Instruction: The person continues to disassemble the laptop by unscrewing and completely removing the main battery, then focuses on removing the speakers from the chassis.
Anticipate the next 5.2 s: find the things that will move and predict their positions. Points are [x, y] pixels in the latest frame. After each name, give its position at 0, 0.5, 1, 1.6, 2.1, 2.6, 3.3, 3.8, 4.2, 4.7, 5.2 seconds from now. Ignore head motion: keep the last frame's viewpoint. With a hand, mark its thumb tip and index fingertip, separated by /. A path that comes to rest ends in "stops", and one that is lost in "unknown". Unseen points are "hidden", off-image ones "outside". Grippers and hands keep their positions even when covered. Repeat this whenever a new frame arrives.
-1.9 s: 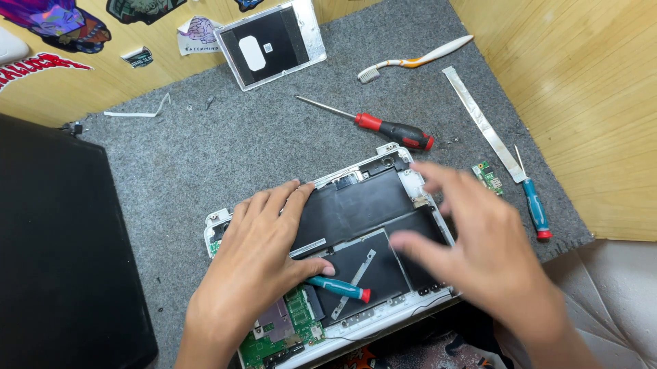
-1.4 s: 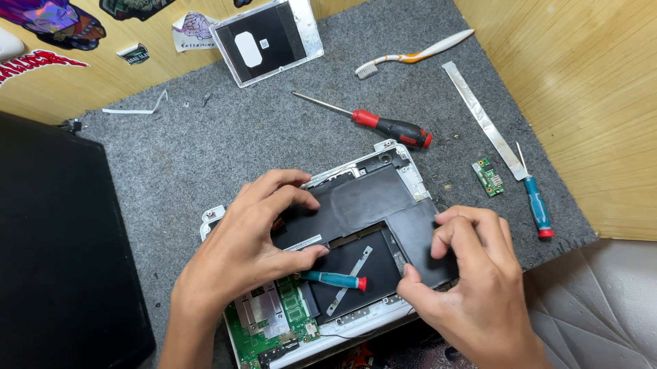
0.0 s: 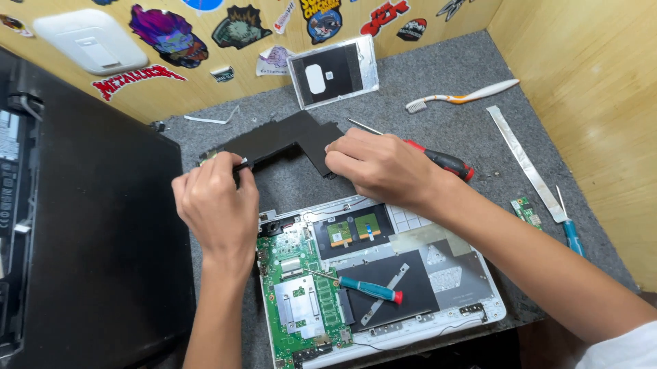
red and black screwdriver: [427, 154] [427, 154] [441, 123] [534, 80] [520, 88] stops
black laptop battery: [282, 138] [284, 147] [278, 151] stops
teal precision screwdriver with red cap: [362, 287] [362, 287] [362, 287] [362, 287] [362, 287] [386, 250] [432, 132] [429, 149] [428, 152] [427, 151] [428, 146]
left hand: [240, 169]/[238, 167] [256, 188]/[211, 143] [336, 204]/[329, 180] [338, 224]/[336, 199] [301, 198]/[316, 187] [303, 215]/[307, 208] [308, 206]/[307, 216] [356, 193]/[361, 189] [396, 185]/[428, 179] [407, 179]/[419, 181] [416, 159]/[436, 122]
right hand: [356, 150]/[350, 168] [348, 185]/[334, 168] [440, 126]/[432, 121] [529, 89]/[533, 66] [433, 157]/[441, 139] [397, 262]/[395, 247] [449, 100]/[452, 96] [403, 153]/[429, 137] [406, 152]/[428, 138] [405, 152]/[427, 138] [418, 155]/[424, 126]

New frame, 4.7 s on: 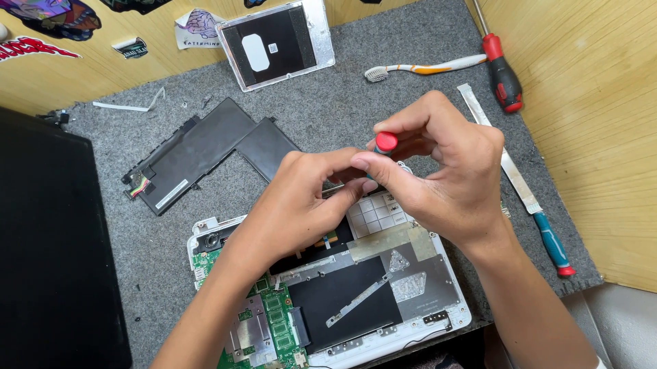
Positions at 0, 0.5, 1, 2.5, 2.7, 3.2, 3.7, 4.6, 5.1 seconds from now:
teal precision screwdriver with red cap: [382, 152] [379, 150] [409, 217] [382, 212] [379, 209] [379, 211] [383, 208] [423, 178] [403, 185]
left hand: [361, 184]/[375, 186] [364, 170]/[388, 122] [391, 220]/[410, 209] [387, 212]/[391, 215] [423, 220]/[403, 198] [419, 216]/[363, 213] [399, 216]/[387, 209] [377, 199]/[391, 176] [347, 229]/[351, 225]
right hand: [355, 154]/[381, 135] [371, 157]/[376, 122] [386, 217]/[430, 169] [383, 218]/[393, 214] [386, 207]/[389, 203] [387, 226]/[422, 167] [387, 220]/[425, 162] [408, 187]/[455, 142] [384, 196]/[425, 153]

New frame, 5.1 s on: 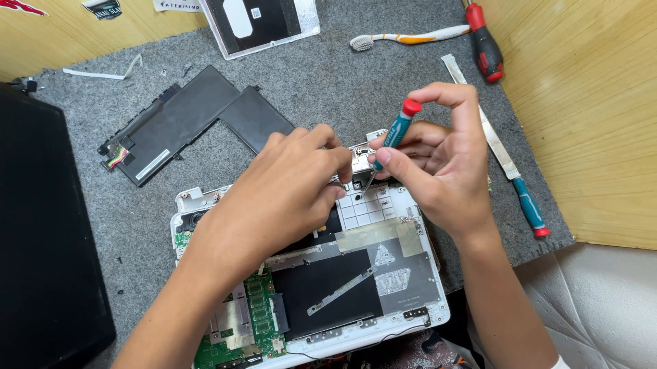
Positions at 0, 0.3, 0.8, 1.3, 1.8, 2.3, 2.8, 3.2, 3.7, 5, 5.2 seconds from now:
teal precision screwdriver with red cap: [392, 140] [395, 139] [541, 157] outside [494, 153] [452, 119] [436, 127] [432, 128] [429, 130] [433, 134] [427, 137]
left hand: [336, 190]/[340, 186] [334, 194]/[343, 191] [434, 208]/[422, 211] [494, 237]/[486, 206] [387, 188]/[376, 157] [383, 148]/[379, 138] [460, 121]/[510, 86] [455, 116]/[466, 89] [431, 141]/[464, 117] [443, 140]/[484, 72] [493, 138]/[475, 88]
right hand: [374, 151]/[414, 105] [379, 147]/[420, 101] [539, 158]/[599, 120] outside [468, 158]/[513, 137] [426, 126]/[464, 104] [433, 137]/[448, 135] [432, 138]/[439, 145] [427, 151]/[440, 158] [421, 152]/[428, 145] [428, 145]/[433, 144]

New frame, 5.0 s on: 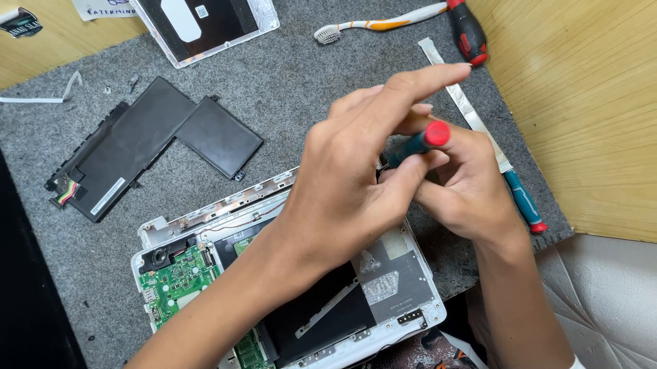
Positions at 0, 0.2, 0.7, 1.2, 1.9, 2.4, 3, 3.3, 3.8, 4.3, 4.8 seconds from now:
teal precision screwdriver with red cap: [411, 148] [404, 151] [399, 142] [452, 117] [432, 123] [452, 100] [432, 116] [438, 113] [437, 110] [443, 108] [482, 99]
left hand: [421, 157]/[461, 78] [478, 156]/[452, 98] [465, 138]/[433, 119] [470, 125]/[415, 104] [446, 134]/[442, 113] [451, 110]/[429, 88] [407, 94]/[398, 111] [402, 101]/[396, 115] [395, 114]/[390, 124] [382, 155]/[388, 149] [387, 153]/[376, 152]
right hand: [401, 163]/[408, 155] [408, 154]/[413, 154] [416, 152]/[412, 140] [413, 145]/[412, 137] [413, 143]/[409, 132] [419, 135]/[431, 132] [416, 135]/[425, 122] [421, 132]/[427, 120] [420, 132]/[429, 124] [428, 129]/[436, 121] [459, 122]/[468, 117]

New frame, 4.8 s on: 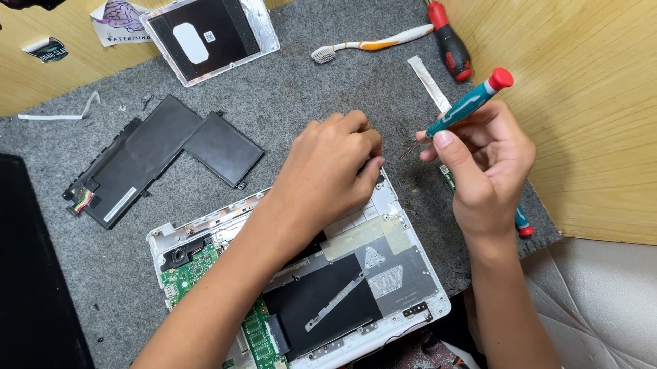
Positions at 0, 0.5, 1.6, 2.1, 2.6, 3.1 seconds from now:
teal precision screwdriver with red cap: [459, 111] [460, 117] [618, 263] [575, 273] [433, 195] [433, 196]
small black speaker module: [369, 175] [369, 175] [369, 175] [360, 177] [352, 179] [335, 143]
tiny black screw: [381, 169] [383, 168] hidden [484, 218] hidden hidden
left hand: [377, 161]/[368, 160] [379, 169]/[371, 165] [466, 217]/[457, 209] [414, 184]/[421, 177] [341, 192]/[329, 188] [316, 155]/[328, 151]
right hand: [439, 131]/[448, 126] [439, 137]/[446, 130] [588, 276]/[604, 252] [544, 281]/[545, 263] [437, 221]/[458, 196] [440, 218]/[457, 205]

